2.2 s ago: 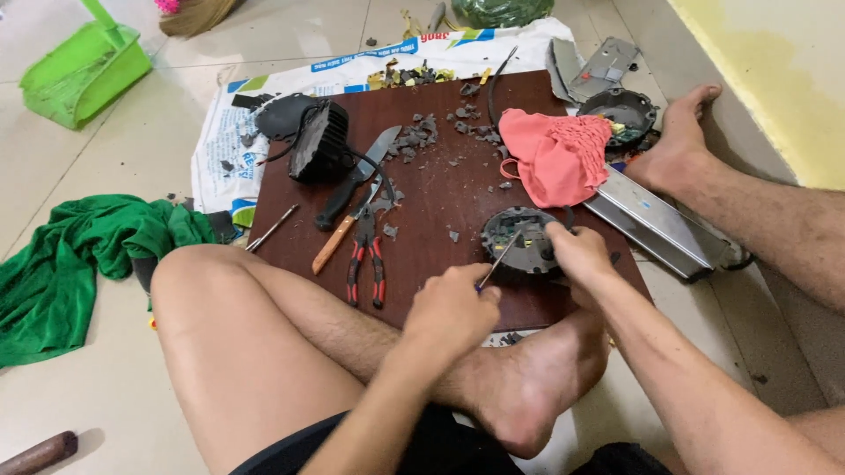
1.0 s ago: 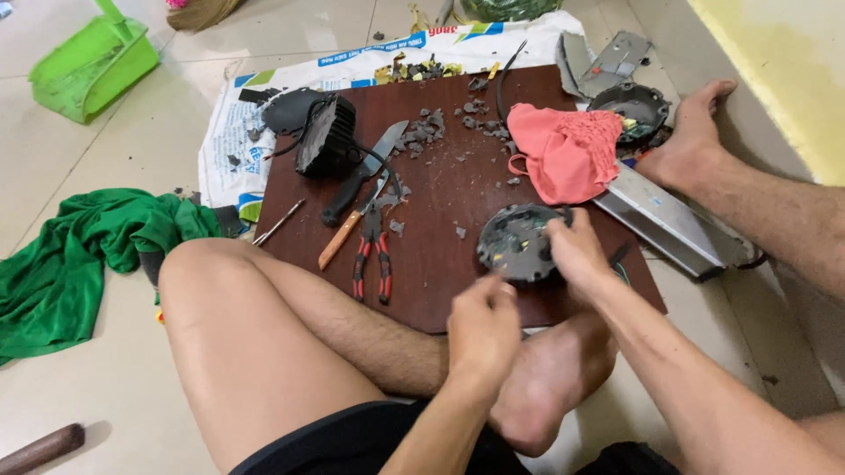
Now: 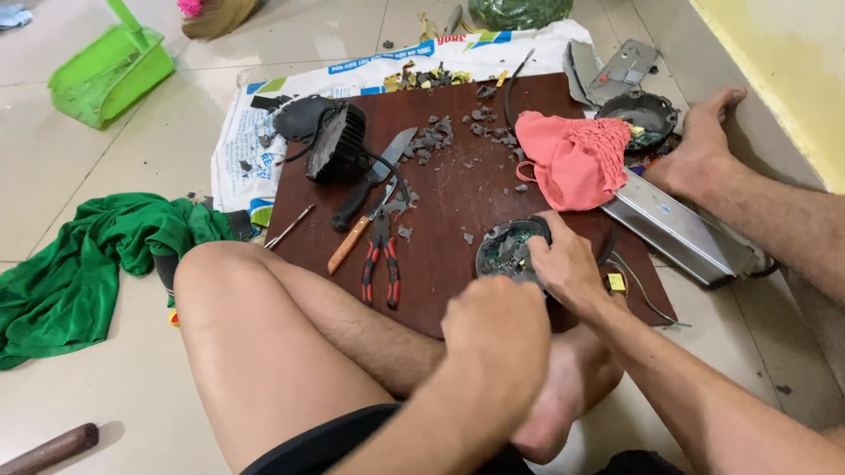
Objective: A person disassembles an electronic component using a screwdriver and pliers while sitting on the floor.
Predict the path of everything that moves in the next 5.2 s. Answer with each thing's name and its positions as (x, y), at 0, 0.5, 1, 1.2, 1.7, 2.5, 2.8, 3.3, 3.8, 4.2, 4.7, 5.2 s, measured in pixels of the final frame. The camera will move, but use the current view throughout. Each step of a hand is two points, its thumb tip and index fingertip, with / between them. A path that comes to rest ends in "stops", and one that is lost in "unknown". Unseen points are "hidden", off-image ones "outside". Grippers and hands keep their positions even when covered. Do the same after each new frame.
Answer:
round black lamp housing with circuit board: (514, 253) (520, 256) (519, 258) (519, 258) (520, 256) (521, 254) (523, 251) (523, 260) (523, 264) (525, 273) (534, 278) (541, 246)
blue-handled screwdriver: (497, 287) (504, 296) (493, 285) (495, 288) (516, 284) (477, 270) (475, 277) (495, 285) (495, 287) (494, 285) stops
left hand: (513, 326)/(507, 329) (497, 327)/(498, 311) (475, 319)/(483, 299) (478, 318)/(488, 302) (516, 333)/(512, 315) (468, 295)/(472, 280) (465, 303)/(470, 285) (483, 311)/(492, 292) (473, 312)/(490, 299) (474, 281)/(481, 287) (502, 309)/(495, 315) (484, 305)/(493, 285)
right hand: (540, 240)/(533, 224) (549, 239)/(550, 217) (548, 239)/(546, 219) (547, 238)/(546, 220) (549, 240)/(553, 220) (548, 236)/(554, 217) (523, 246)/(551, 218) (549, 239)/(551, 228) (559, 219)/(548, 238) (540, 227)/(533, 250) (545, 230)/(555, 260) (586, 212)/(580, 228)

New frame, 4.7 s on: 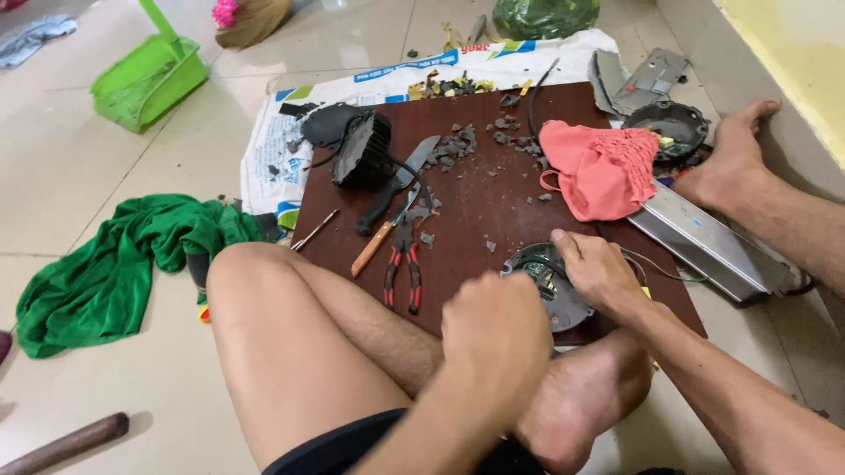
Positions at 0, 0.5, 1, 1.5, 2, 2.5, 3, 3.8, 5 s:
round black lamp housing with circuit board: (549, 284) (556, 252) (561, 254) (565, 258) (566, 264) (566, 262) (570, 266) (566, 286) (572, 291)
left hand: (518, 316)/(510, 322) (500, 311)/(508, 291) (492, 311)/(498, 311) (499, 294)/(503, 297) (511, 274)/(496, 271) (534, 320)/(531, 328) (490, 322)/(493, 297) (475, 296)/(486, 296) (495, 298)/(490, 299)
right hand: (561, 236)/(571, 266) (602, 218)/(596, 233) (563, 233)/(602, 234) (571, 248)/(601, 231) (562, 226)/(571, 225) (569, 229)/(581, 225) (570, 228)/(575, 228) (548, 250)/(546, 245) (550, 254)/(550, 252)

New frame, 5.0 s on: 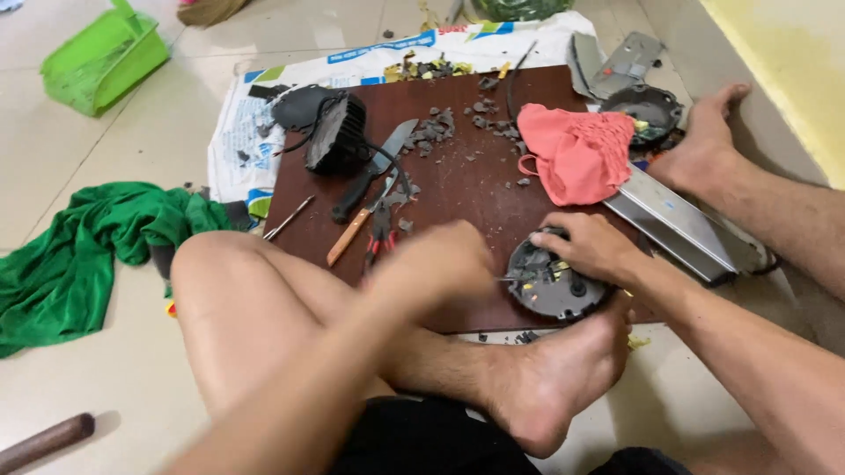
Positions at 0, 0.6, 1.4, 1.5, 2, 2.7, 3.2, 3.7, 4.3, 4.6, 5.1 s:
round black lamp housing with circuit board: (557, 277) (555, 260) (555, 262) (555, 261) (553, 262) (554, 263) (566, 267) (560, 255) (561, 277) (555, 275) (552, 262)
blue-handled screwdriver: (503, 278) (485, 268) (482, 264) (484, 263) (483, 267) (493, 265) (507, 275) (519, 285) (515, 283) (512, 282) (509, 280)
left hand: (481, 285)/(476, 286) (463, 278)/(476, 275) (457, 266)/(469, 265) (460, 263)/(475, 263) (458, 270)/(474, 269) (462, 273)/(482, 275) (509, 282)/(509, 287) (505, 324)/(508, 320) (496, 285)/(491, 289) (495, 316)/(502, 318) (487, 309)/(489, 299)
right hand: (536, 240)/(536, 238) (549, 222)/(553, 219) (539, 225)/(541, 222) (538, 227)/(541, 224) (538, 227)/(541, 224) (537, 226)/(541, 222) (540, 226)/(545, 224) (565, 218)/(572, 210) (534, 239)/(532, 237) (536, 233)/(541, 228) (551, 222)/(558, 218)

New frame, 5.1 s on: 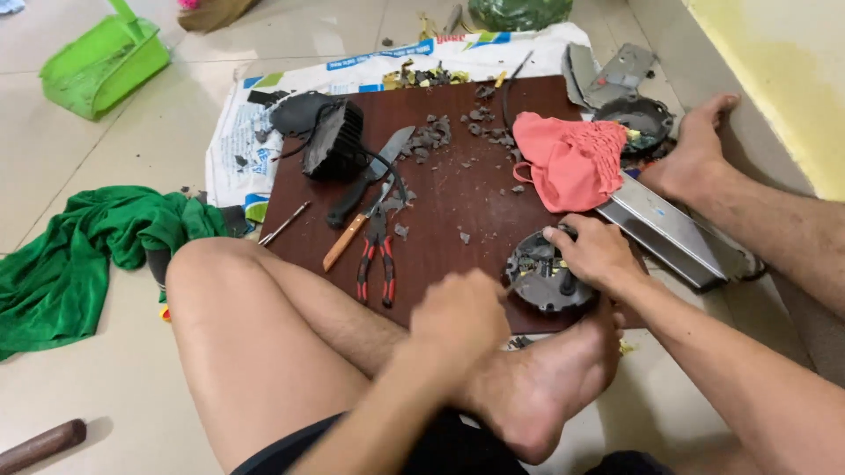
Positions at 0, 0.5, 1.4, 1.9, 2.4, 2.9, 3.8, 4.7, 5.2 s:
blue-handled screwdriver: (510, 288) (521, 299) (518, 292) (516, 288) (502, 307) (427, 272) hidden (510, 295) (505, 274)
left hand: (488, 315)/(490, 305) (502, 336)/(503, 335) (515, 317)/(514, 323) (508, 307)/(513, 300) (486, 347)/(488, 319) (415, 304)/(415, 294) (483, 275)/(484, 281) (499, 335)/(500, 309) (475, 283)/(481, 288)
right hand: (552, 233)/(558, 229) (558, 239)/(561, 236) (556, 232)/(567, 238) (567, 237)/(576, 237) (532, 224)/(549, 214) (522, 259)/(538, 251) (568, 243)/(564, 234) (534, 232)/(544, 224) (526, 253)/(530, 247)

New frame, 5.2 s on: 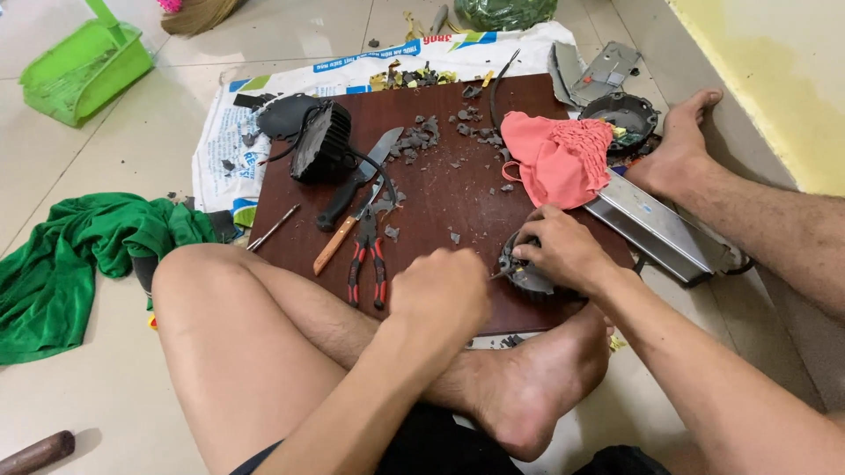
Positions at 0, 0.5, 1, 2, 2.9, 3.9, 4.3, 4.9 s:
round black lamp housing with circuit board: (541, 264) (540, 264) (543, 263) (561, 248) stops
blue-handled screwdriver: (494, 276) (510, 293) (500, 289) (462, 240) (463, 237) (462, 242) (455, 260) (454, 266)
small copper coil component: hidden hidden hidden (478, 239) (481, 253) (474, 265) (496, 234) (485, 235)
left hand: (464, 287)/(470, 291) (523, 345)/(499, 306) (494, 329)/(491, 304) (465, 235)/(465, 233) (466, 251)/(461, 247) (466, 260)/(461, 258) (440, 255)/(440, 253) (478, 240)/(470, 236)
right hand: (515, 254)/(518, 248) (521, 243)/(527, 238) (514, 251)/(526, 237) (485, 234)/(474, 230) (490, 250)/(480, 243) (476, 259)/(467, 253) (499, 227)/(490, 224) (492, 234)/(481, 222)

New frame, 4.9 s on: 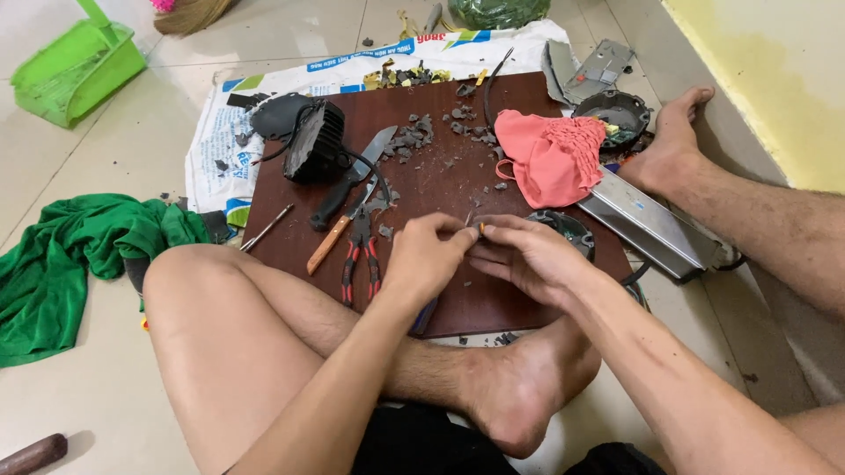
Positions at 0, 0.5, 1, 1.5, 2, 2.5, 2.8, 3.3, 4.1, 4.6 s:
blue-handled screwdriver: (449, 261) (434, 251) (414, 315) (431, 305) (439, 305) (456, 304) (455, 303) (457, 303) (431, 224) (424, 232)
small copper coil component: (479, 230) (472, 266) (470, 270) (476, 272) (474, 275) (478, 271) (478, 271) (480, 265) (456, 266) (447, 274)
left hand: (472, 235)/(465, 231) (431, 287)/(420, 283) (404, 347)/(402, 331) (415, 335)/(420, 315) (416, 343)/(421, 332) (448, 339)/(453, 326) (444, 339)/(436, 322) (445, 352)/(446, 314) (448, 255)/(441, 246) (447, 285)/(439, 266)
right hand: (486, 229)/(475, 217) (473, 272)/(469, 260) (467, 269)/(474, 266) (473, 282)/(476, 269) (473, 286)/(475, 277) (482, 282)/(483, 268) (481, 283)/(483, 269) (483, 279)/(489, 266) (456, 278)/(461, 265) (458, 273)/(450, 274)

